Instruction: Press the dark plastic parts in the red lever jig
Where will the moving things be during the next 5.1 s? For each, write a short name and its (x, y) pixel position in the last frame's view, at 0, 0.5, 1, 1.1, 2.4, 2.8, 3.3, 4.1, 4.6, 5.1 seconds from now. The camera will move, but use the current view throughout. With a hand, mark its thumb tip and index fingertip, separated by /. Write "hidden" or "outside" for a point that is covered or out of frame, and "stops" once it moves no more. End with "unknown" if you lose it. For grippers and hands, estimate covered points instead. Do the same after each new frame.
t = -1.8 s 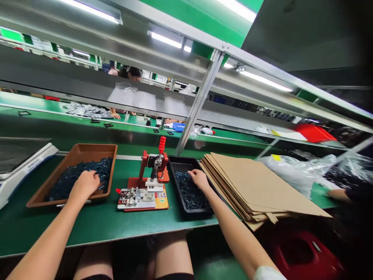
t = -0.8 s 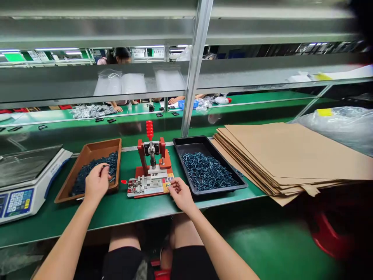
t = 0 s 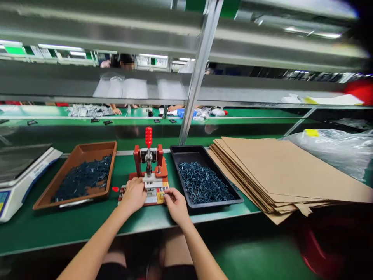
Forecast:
large red press lever: (149, 137) (149, 137) (149, 137) (149, 137) (149, 137) (149, 137) (149, 137) (159, 157) (154, 145) (150, 135)
left hand: (143, 189)/(148, 187) (145, 187)/(148, 189) (148, 195)/(149, 189) (147, 195)/(148, 189) (126, 178)/(126, 170) (141, 176)/(140, 165) (139, 146)/(133, 134) (165, 161)/(168, 148) (161, 152)/(164, 150) (140, 160)/(136, 144)
right hand: (165, 194)/(164, 192) (164, 194)/(164, 193) (158, 189)/(157, 188) (156, 188)/(155, 186) (154, 190)/(150, 187) (156, 188)/(151, 185) (155, 188)/(150, 184) (157, 188)/(150, 188) (158, 188)/(150, 184) (157, 186)/(150, 184)

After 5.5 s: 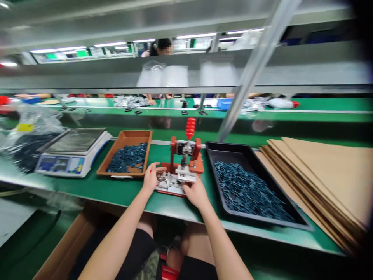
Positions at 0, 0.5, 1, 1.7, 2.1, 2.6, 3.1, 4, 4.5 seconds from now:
flat dark plastic part: hidden hidden hidden (140, 167) (136, 156) (176, 179) hidden hidden hidden
thin dark plastic pin: hidden hidden hidden (226, 180) (215, 187) (193, 186) (194, 185) hidden hidden
left hand: (159, 166)/(163, 166) (159, 223)/(164, 219) (110, 222)/(114, 216) (140, 168)/(136, 167) (133, 157)/(135, 155) (176, 178)/(177, 181) (177, 178)/(179, 180) (179, 186)/(180, 182) (160, 164)/(158, 156)
right hand: (184, 182)/(180, 175) (166, 224)/(160, 223) (224, 185)/(220, 179) (227, 180)/(222, 178) (215, 189)/(214, 187) (196, 190)/(193, 186) (195, 189)/(193, 186) (183, 182)/(179, 180) (185, 182)/(179, 179)

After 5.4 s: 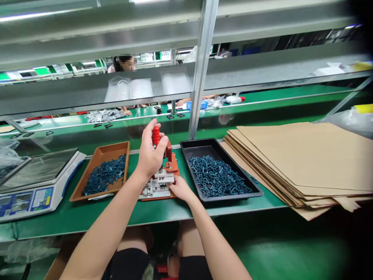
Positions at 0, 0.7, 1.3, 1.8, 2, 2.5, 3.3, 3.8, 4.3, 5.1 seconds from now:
large red press lever: (156, 135) (158, 156) (153, 134) stops
flat dark plastic part: hidden hidden hidden hidden hidden hidden hidden (122, 172) (111, 166) (155, 180)
thin dark plastic pin: hidden hidden hidden hidden hidden hidden hidden (202, 173) (193, 172) (173, 185)
left hand: (165, 139)/(160, 124) (167, 154)/(167, 156) (154, 133)/(153, 127) (138, 178)/(143, 178) (133, 177)/(140, 177) (128, 245)/(135, 241) (121, 176)/(121, 170) (120, 172)/(122, 172) (112, 165)/(114, 166) (154, 183)/(157, 180)
right hand: (168, 184)/(163, 180) (170, 186)/(162, 183) (167, 183)/(162, 181) (165, 186)/(158, 178) (166, 184)/(160, 174) (145, 250)/(133, 244) (201, 177)/(199, 179) (202, 171)/(202, 172) (195, 173)/(193, 172) (177, 186)/(174, 186)

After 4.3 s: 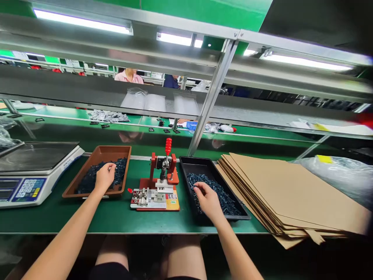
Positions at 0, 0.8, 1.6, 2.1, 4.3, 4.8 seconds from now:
large red press lever: (168, 146) (168, 146) (168, 146) (168, 146) hidden (175, 169)
flat dark plastic part: (112, 166) (154, 188) (157, 193) hidden hidden hidden
thin dark plastic pin: (194, 187) (172, 197) (171, 195) hidden hidden hidden
left hand: (114, 166)/(115, 167) (154, 191)/(156, 189) (160, 195)/(158, 192) (158, 202)/(159, 196) unknown
right hand: (195, 188)/(193, 187) (176, 198)/(173, 197) (173, 196)/(171, 195) (163, 195)/(159, 191) unknown

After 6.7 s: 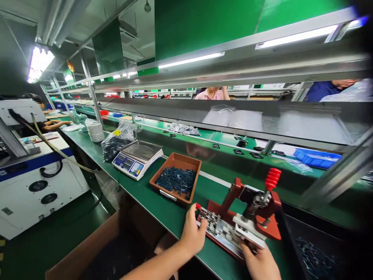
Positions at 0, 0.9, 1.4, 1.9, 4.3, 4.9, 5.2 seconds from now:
right hand: (241, 237)/(239, 235) outside/(207, 273) (325, 273)/(325, 260) outside/(344, 273) (263, 260)/(254, 260) (264, 263)/(257, 255) (268, 264)/(260, 255)

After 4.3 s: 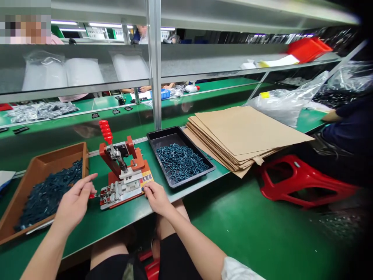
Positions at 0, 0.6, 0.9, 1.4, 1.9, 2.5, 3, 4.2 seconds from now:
large red press lever: (106, 131) (106, 131) (106, 131) (106, 131) (106, 131) (106, 131) (106, 131) (110, 163)
right hand: (146, 187)/(143, 193) (147, 188)/(144, 186) (148, 186)/(144, 185) (144, 185)/(142, 185) (135, 183)/(129, 183) (135, 184)/(129, 184) (136, 184)/(129, 183) (137, 182)/(133, 183)

